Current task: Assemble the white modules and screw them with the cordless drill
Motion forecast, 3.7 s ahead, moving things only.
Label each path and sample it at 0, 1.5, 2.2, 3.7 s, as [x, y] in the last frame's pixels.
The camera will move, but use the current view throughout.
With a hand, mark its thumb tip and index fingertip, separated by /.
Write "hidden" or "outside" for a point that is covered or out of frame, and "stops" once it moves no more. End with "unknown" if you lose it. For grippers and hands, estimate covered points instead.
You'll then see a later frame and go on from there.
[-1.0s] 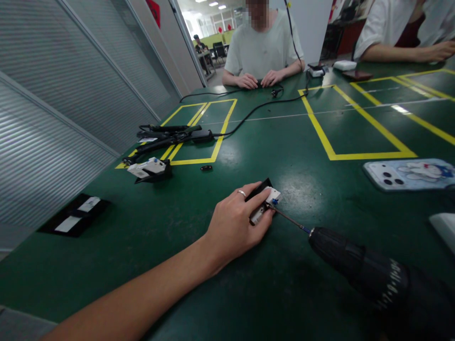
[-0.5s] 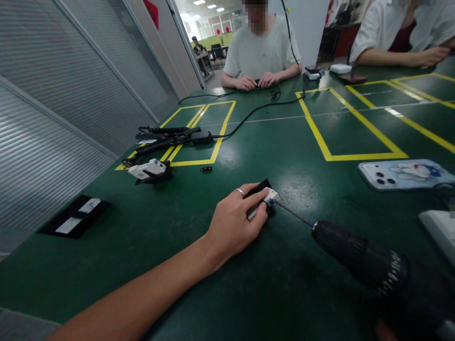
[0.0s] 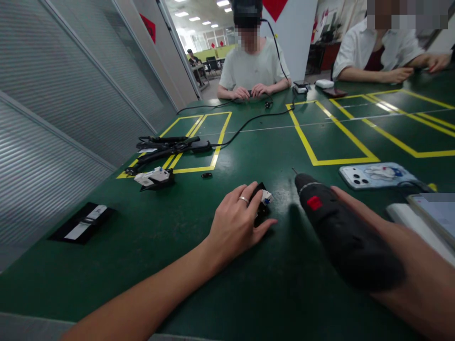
black cordless drill: [347, 237] [338, 212] stops
small black oval plate: hidden [260, 218] hidden [208, 188]
left hand: [271, 220]/[265, 191] [266, 217]/[269, 198] [200, 175]/[207, 175] [253, 199]/[259, 194]
right hand: [343, 245]/[331, 190] [273, 192]/[263, 186] [273, 192]/[263, 186] [291, 231]/[262, 203]

